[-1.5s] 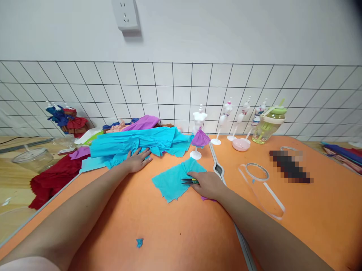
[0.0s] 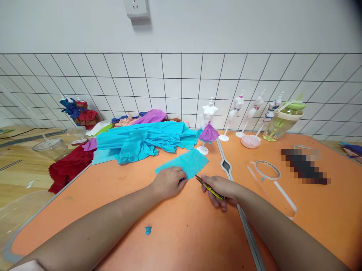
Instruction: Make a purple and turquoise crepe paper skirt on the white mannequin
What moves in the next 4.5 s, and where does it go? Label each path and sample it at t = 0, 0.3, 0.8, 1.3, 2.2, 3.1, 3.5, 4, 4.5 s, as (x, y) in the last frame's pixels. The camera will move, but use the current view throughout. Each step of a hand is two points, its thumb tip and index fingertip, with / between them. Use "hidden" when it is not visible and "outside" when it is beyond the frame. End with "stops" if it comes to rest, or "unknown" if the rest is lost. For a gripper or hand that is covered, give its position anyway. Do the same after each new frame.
small turquoise crepe paper piece: (187, 163) (190, 165) (191, 166) (193, 166) (192, 172) (186, 178) (187, 175) stops
yellow and black thread snips: (210, 189) (209, 190) (207, 190) (206, 188) (207, 187) hidden hidden (200, 179) (198, 177)
left hand: (187, 180)/(185, 181) (189, 180)/(187, 181) (190, 181)/(187, 182) (191, 183)/(189, 184) (189, 181)/(188, 173) (184, 175)/(186, 166) (185, 174)/(186, 160) (186, 173)/(187, 162) (188, 176)/(189, 165)
right hand: (202, 175)/(203, 190) (200, 175)/(200, 190) (199, 176)/(199, 186) (198, 174)/(199, 186) (197, 175)/(200, 189) (194, 177)/(205, 192) (194, 174)/(204, 185) stops

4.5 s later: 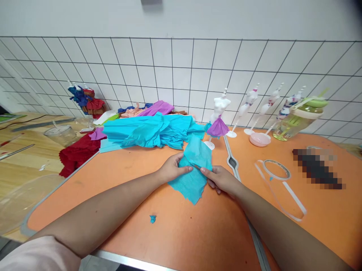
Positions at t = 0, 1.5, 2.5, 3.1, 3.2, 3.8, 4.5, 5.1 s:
small turquoise crepe paper piece: (193, 167) (198, 171) (202, 165) (203, 163) (203, 162) (212, 164) (206, 159) (201, 161)
turquoise crepe paper offcut: hidden hidden (197, 198) (197, 200) (196, 200) (187, 188) (181, 146) (181, 145)
yellow and black thread snips: (204, 171) (205, 171) (200, 174) (199, 173) (199, 173) (206, 170) (212, 168) (211, 171)
left hand: (194, 170)/(194, 159) (195, 173)/(198, 166) (200, 180)/(199, 172) (200, 181)/(202, 171) (200, 181)/(201, 171) (188, 169)/(192, 165) (178, 149)/(177, 144) (180, 148)/(180, 148)
right hand: (201, 167)/(211, 182) (203, 169)/(214, 180) (201, 175)/(199, 173) (200, 174)/(196, 170) (201, 173)/(197, 168) (233, 178)/(231, 185) (211, 170)/(209, 164) (209, 176)/(203, 166)

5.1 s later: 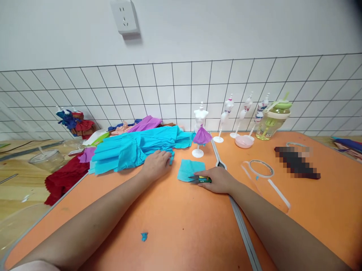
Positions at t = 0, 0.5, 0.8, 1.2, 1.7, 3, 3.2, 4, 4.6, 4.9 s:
small turquoise crepe paper piece: (191, 170) (188, 174) (189, 174) (190, 177) (188, 177) (180, 178) stops
turquoise crepe paper offcut: (170, 157) (159, 160) stops
yellow and black thread snips: (202, 179) (208, 169) (208, 169) hidden hidden (195, 176) (203, 171) (203, 170) (211, 164) (196, 187)
white tape roll: (261, 169) (261, 169) (261, 169) (261, 169) hidden (173, 163) (180, 165) (183, 169) (187, 177) (182, 169)
white tape backing strip: (279, 193) (279, 193) (279, 193) (279, 193) hidden (201, 201) (195, 214) (195, 215) (193, 215) (190, 215)
left hand: (170, 160)/(170, 159) (183, 188)/(184, 181) (184, 186)/(184, 187) (183, 186)/(183, 186) (184, 183)/(185, 182) (171, 161)/(173, 153) (180, 170)/(184, 161) (186, 182)/(183, 185) (184, 184)/(189, 187) (179, 173)/(186, 168)
right hand: (200, 184)/(194, 174) (205, 172)/(211, 168) (207, 170)/(214, 171) (217, 162)/(220, 162) unknown

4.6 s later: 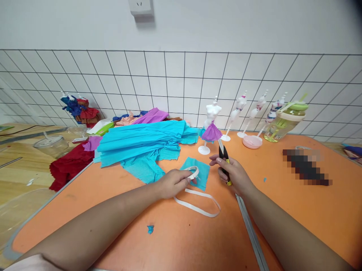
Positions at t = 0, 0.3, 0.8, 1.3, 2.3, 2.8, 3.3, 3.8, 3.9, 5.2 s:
yellow and black thread snips: (225, 162) (208, 184) (205, 178) (203, 179) (203, 180) (205, 166) (248, 169) (256, 184) stops
white tape roll: (191, 173) (187, 165) (188, 165) (190, 166) (189, 168) (191, 169) (190, 171) (202, 180) (204, 181) (273, 169)
white tape backing strip: (203, 212) (201, 212) (202, 214) (202, 217) (202, 215) (202, 215) (204, 216) (210, 216) (210, 216) hidden
left hand: (192, 179)/(195, 183) (187, 168)/(193, 164) (188, 169)/(195, 163) (190, 172)/(197, 167) (192, 180)/(193, 184) (192, 182)/(198, 179) (192, 183)/(200, 177) (197, 199)/(198, 198) (197, 199)/(199, 198) (192, 186)/(191, 187)
right hand: (218, 159)/(212, 161) (205, 168)/(201, 188) (203, 167)/(201, 186) (203, 168)/(201, 185) (200, 171)/(197, 186) (204, 166)/(204, 176) (245, 174)/(248, 171) (234, 176)/(231, 159) (225, 179)/(216, 159) (239, 158)/(239, 159)

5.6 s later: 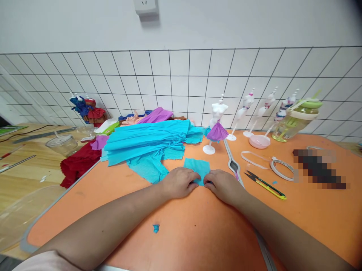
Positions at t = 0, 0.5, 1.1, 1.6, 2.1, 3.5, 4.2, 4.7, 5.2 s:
small turquoise crepe paper piece: (197, 171) (201, 172) (199, 174) (199, 174) (200, 174) (202, 181) (200, 171) (194, 180) (202, 184)
left hand: (197, 185)/(199, 183) (197, 184)/(197, 184) (196, 183)/(194, 184) (190, 178)/(186, 178) (198, 181)/(195, 183) (197, 180)/(195, 181) (195, 170)/(194, 165) (191, 165)/(192, 157) (205, 186)/(204, 182)
right hand: (208, 183)/(206, 186) (210, 182)/(209, 186) (210, 181)/(211, 186) (209, 180)/(210, 184) (210, 179)/(209, 183) (210, 180)/(212, 185) (216, 174)/(215, 177) (218, 180)/(213, 181) (210, 185)/(210, 189)

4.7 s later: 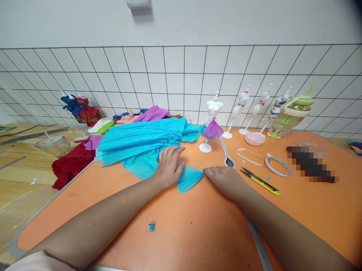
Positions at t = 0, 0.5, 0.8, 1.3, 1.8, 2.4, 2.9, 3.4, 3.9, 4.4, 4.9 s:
large turquoise crepe paper sheet: (148, 138) (148, 138) (148, 138) (148, 138) (148, 138) (153, 143) (149, 149) (152, 159) (151, 145) (147, 147) (149, 140)
small turquoise crepe paper piece: (189, 178) (198, 182) hidden hidden hidden hidden hidden hidden hidden hidden hidden
purple crepe paper rectangle: hidden hidden hidden hidden hidden hidden (163, 136) (168, 139) (163, 124) (206, 203) (205, 195)
left hand: (187, 164)/(188, 156) (201, 184)/(199, 180) (197, 182)/(197, 183) (198, 183)/(196, 184) (171, 163)/(169, 166) (168, 130)/(168, 127) (160, 159)/(160, 154) (159, 134)/(151, 134) (160, 136)/(167, 121) (182, 211)/(200, 196) (160, 150)/(158, 139)
right hand: (213, 178)/(209, 179) (206, 184)/(206, 187) (204, 183)/(205, 186) (203, 181)/(206, 188) (204, 175)/(199, 172) (204, 173)/(198, 173) (204, 174)/(198, 174) (204, 175)/(198, 173) (203, 173)/(199, 172) (208, 177)/(202, 171) (196, 203)/(190, 171)

